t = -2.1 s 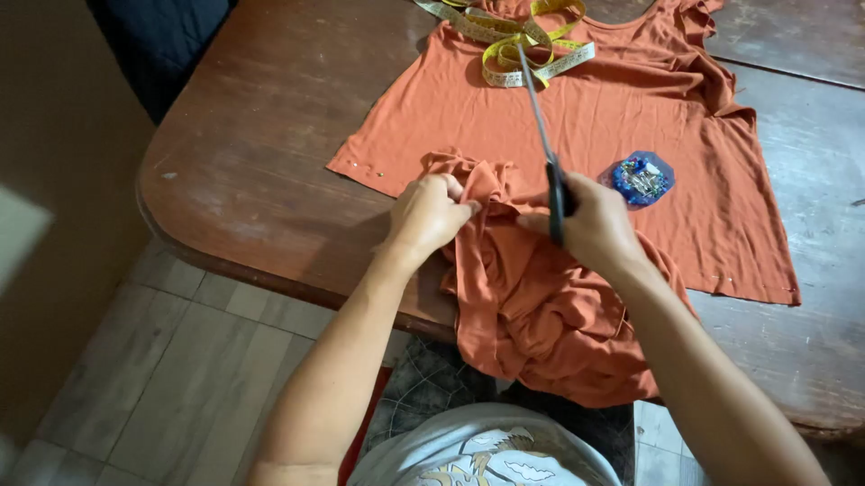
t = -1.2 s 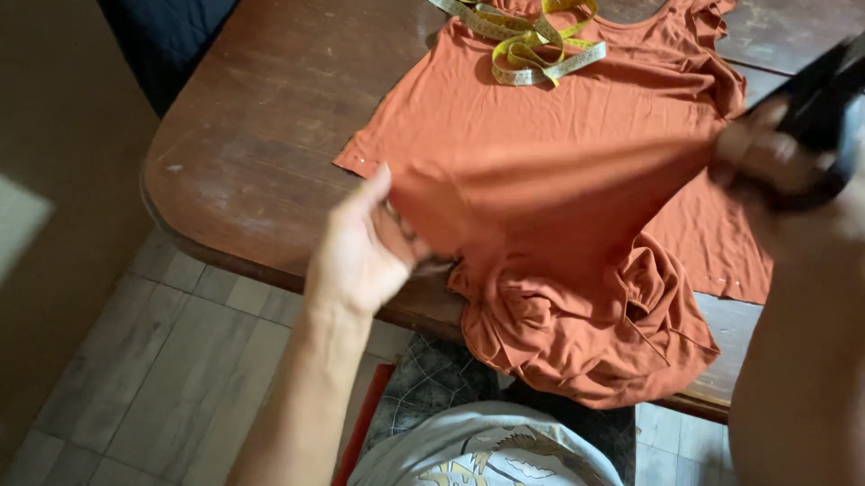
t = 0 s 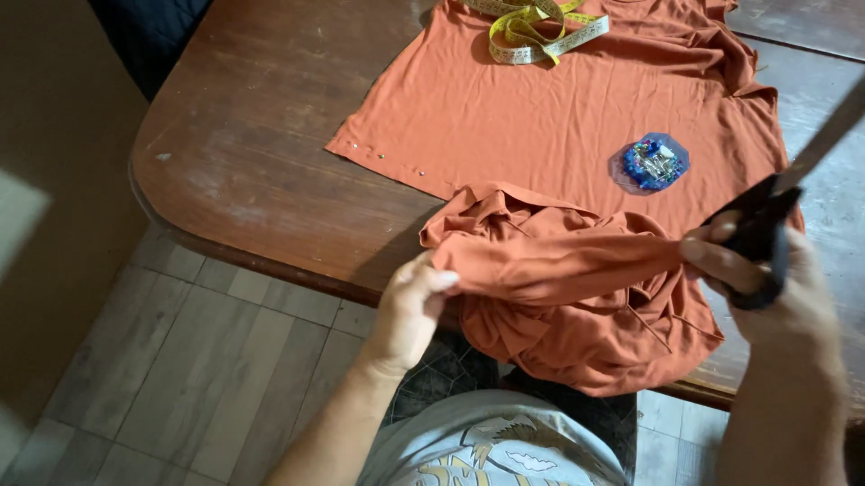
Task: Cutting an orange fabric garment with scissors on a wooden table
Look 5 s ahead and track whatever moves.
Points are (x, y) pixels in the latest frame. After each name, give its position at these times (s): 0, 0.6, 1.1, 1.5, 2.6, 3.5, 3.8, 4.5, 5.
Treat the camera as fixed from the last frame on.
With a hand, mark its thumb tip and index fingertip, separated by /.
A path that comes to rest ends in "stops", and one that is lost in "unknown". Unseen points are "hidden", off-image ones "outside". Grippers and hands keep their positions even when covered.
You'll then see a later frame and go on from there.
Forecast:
black-handled scissors: (784, 184) (850, 174) (743, 146) (761, 136) (607, 414) (592, 407) (589, 400) (582, 397) (580, 397)
crumpled orange garment: (570, 286) (588, 279) (583, 291) stops
left hand: (453, 278)/(446, 278) (521, 312)/(539, 303) (502, 293)/(511, 286) (545, 324)/(551, 310) (508, 318)/(508, 282) (514, 316)/(513, 294) (517, 319)/(513, 290) (510, 327)/(487, 318) (506, 326)/(486, 313)
right hand: (688, 250)/(718, 236) (756, 229)/(756, 223) (656, 211)/(679, 210) (666, 208)/(695, 211) (667, 472)/outside (645, 453)/(621, 473) (643, 447)/(616, 468) (629, 442)/(602, 462) (624, 445)/(599, 464)

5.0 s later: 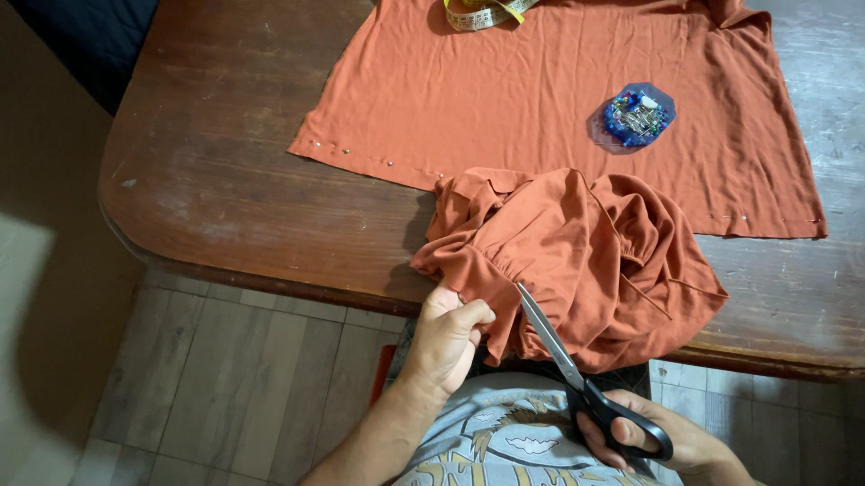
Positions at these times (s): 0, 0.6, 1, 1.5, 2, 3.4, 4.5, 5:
left hand: (492, 313)/(469, 302) (493, 314)/(462, 307) (494, 304)/(495, 263) (514, 302)/(514, 279) (513, 303)/(519, 291) (511, 303)/(507, 296) stops
right hand: (620, 426)/(601, 443) (627, 420)/(601, 446) (620, 434)/(616, 450) (617, 431)/(609, 447) (621, 425)/(609, 445) (602, 430)/(602, 436) (588, 426)/(597, 432) (589, 428)/(596, 434)

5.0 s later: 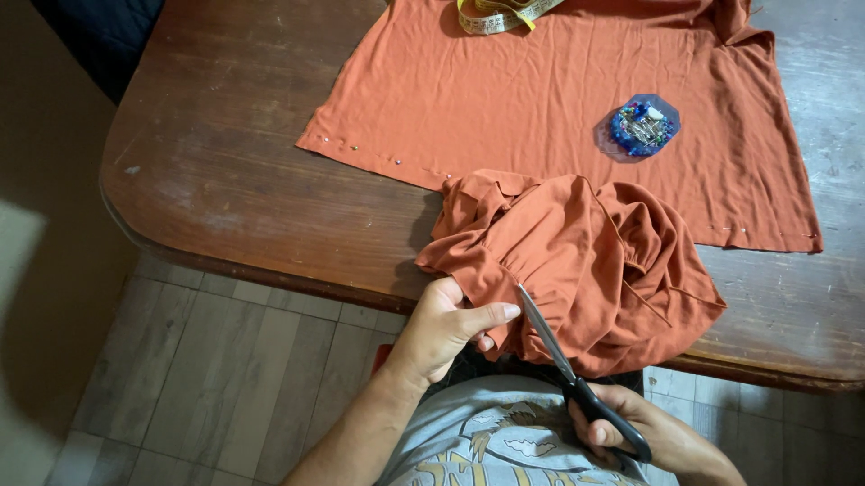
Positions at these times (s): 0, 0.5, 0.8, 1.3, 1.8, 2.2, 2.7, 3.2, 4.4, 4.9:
left hand: (516, 310)/(509, 298) (520, 316)/(515, 301) (519, 314)/(514, 292) (516, 317)/(506, 314) (516, 322)/(501, 322) (516, 324)/(494, 329) (518, 328)/(500, 328) (510, 284)/(494, 287) (508, 269)/(502, 283) (496, 274)/(502, 272)

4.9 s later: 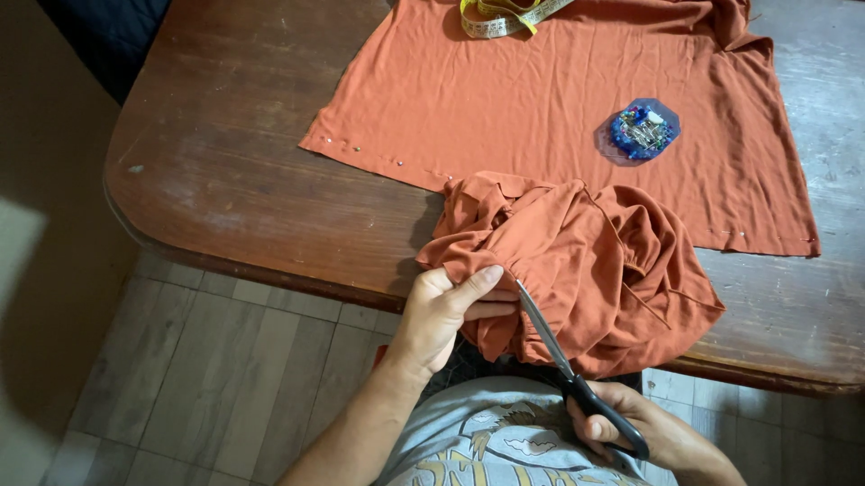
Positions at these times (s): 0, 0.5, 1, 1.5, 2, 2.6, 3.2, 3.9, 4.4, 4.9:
black-handled scissors: (566, 371) (564, 371) (561, 369) (560, 372) (558, 368) (563, 370) (551, 364) stops
left hand: (497, 274)/(503, 273) (495, 269)/(502, 260) (492, 270)/(497, 279) (488, 269)/(499, 259) (487, 271)/(496, 253) (480, 266)/(489, 251) (483, 273)/(491, 254) (483, 281)/(495, 283) (482, 279)/(492, 271) (481, 282)/(495, 294)
right hand: (584, 425)/(593, 432) (599, 422)/(585, 438) (594, 417)/(590, 439) (598, 423)/(586, 437) (595, 414)/(585, 434) (606, 421)/(586, 432) (595, 411)/(576, 428) (583, 410)/(572, 430) stops

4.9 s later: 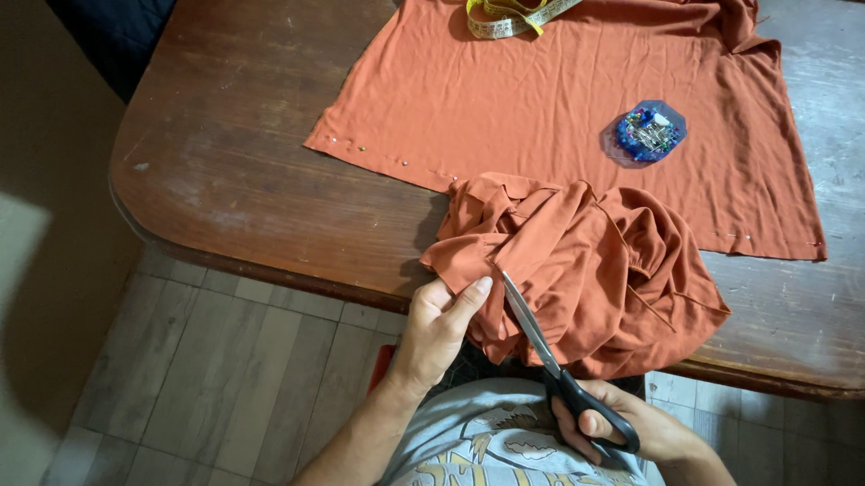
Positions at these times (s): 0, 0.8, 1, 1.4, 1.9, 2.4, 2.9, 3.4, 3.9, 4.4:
left hand: (486, 283)/(499, 295) (494, 284)/(483, 319) (495, 286)/(499, 309) (496, 286)/(502, 301) (497, 285)/(495, 314) (499, 287)/(502, 317) (498, 286)/(479, 327) (498, 286)/(496, 314) (499, 285)/(485, 319) (500, 288)/(488, 325)
right hand: (587, 419)/(578, 436) (575, 417)/(578, 427) (574, 417)/(578, 429) (587, 419)/(574, 429) (562, 418)/(573, 424) (581, 416)/(579, 435) (562, 415)/(572, 423) (581, 414)/(585, 438) (587, 429)/(586, 443) (580, 423)/(587, 434)

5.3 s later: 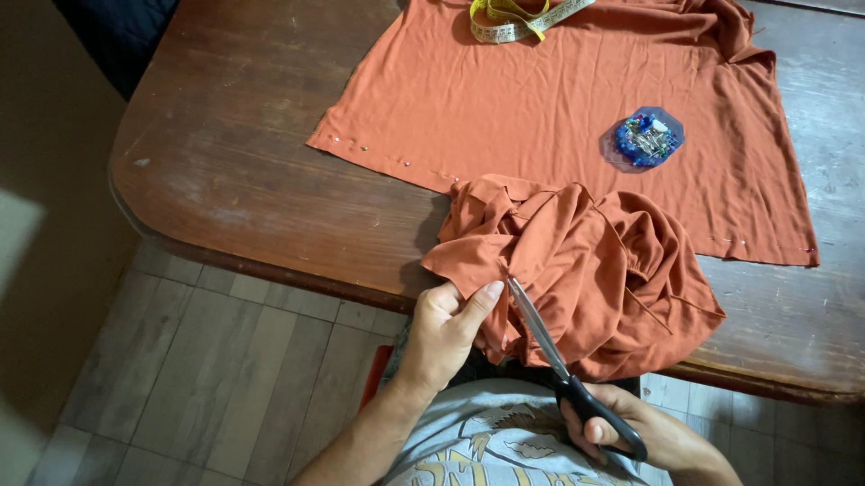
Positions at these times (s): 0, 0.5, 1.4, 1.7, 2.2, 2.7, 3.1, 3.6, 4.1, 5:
black-handled scissors: (562, 373) (559, 365) (592, 396) (596, 401) (582, 388) (565, 370) (560, 367) stops
left hand: (498, 287)/(505, 318) (502, 295)/(468, 329) (493, 294)/(486, 307) (491, 278)/(478, 322) (500, 259)/(490, 294) (516, 290)/(507, 270) (513, 293)/(504, 274) (512, 294)/(508, 278) (514, 303)/(508, 283) (502, 288)/(492, 280)
right hand: (590, 428)/(584, 436) (581, 419)/(583, 431) (624, 451)/(617, 459) (631, 459)/(624, 464) (611, 443)/(613, 450) (587, 424)/(590, 431) (589, 418)/(579, 431) stops

